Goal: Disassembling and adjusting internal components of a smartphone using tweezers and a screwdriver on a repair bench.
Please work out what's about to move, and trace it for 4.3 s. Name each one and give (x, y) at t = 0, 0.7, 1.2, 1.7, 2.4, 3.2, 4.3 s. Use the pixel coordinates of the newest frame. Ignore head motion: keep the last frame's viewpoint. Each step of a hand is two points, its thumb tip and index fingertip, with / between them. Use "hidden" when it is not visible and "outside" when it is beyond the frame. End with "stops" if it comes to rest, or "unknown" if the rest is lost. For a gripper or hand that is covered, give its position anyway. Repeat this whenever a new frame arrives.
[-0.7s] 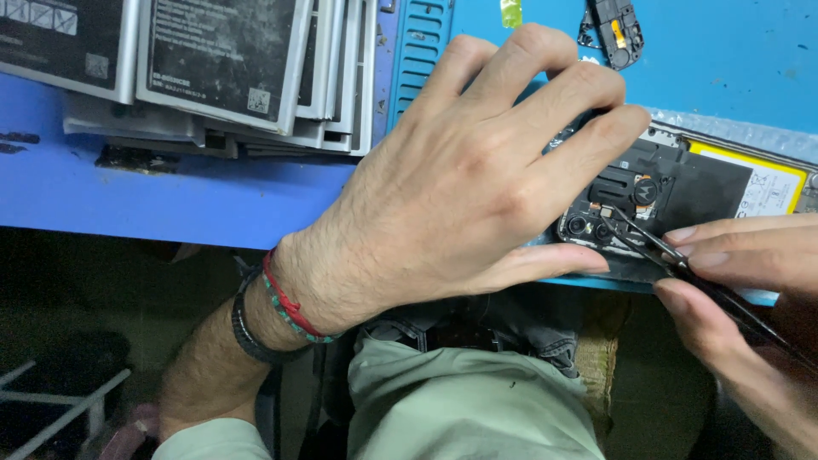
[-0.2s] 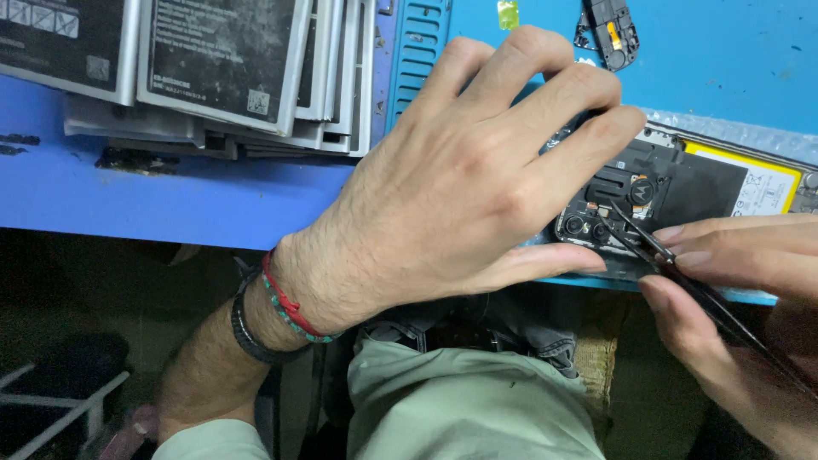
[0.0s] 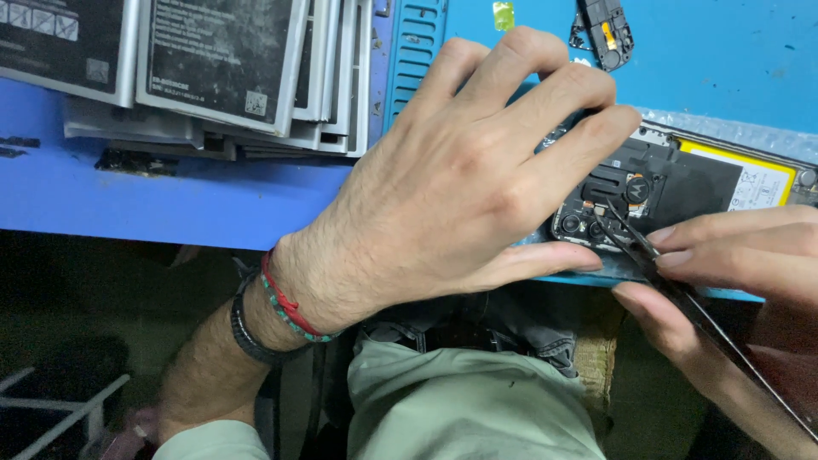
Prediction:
black tweezers: (697, 310) (575, 306) (517, 239) (782, 182) (705, 171) (695, 175) hidden
left hand: (600, 271)/(609, 121) (559, 289)/(649, 24) (632, 261)/(615, 1) (588, 281)/(656, 45) (582, 275)/(646, 57) (579, 282)/(649, 55) (577, 271)/(635, 93)
right hand: (624, 295)/(676, 258) (534, 259)/(559, 215) (530, 232)/(534, 189) (817, 235)/(760, 210) (757, 166)/(764, 118) (750, 164)/(767, 135) (764, 165)/(721, 152)

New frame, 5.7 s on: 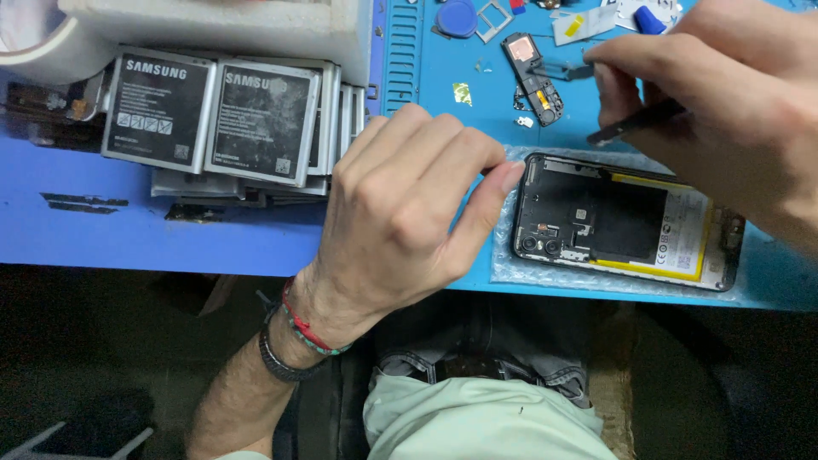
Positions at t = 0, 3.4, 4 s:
black tweezers: (643, 119) (816, 153) (816, 153)
round fingerprint sensor with black flex cable: (557, 70) (513, 108) (513, 108)
left hand: (515, 161)/(482, 179) (570, 288)/(586, 170) (565, 285)/(582, 166)
right hand: (608, 64)/(599, 61) outside outside

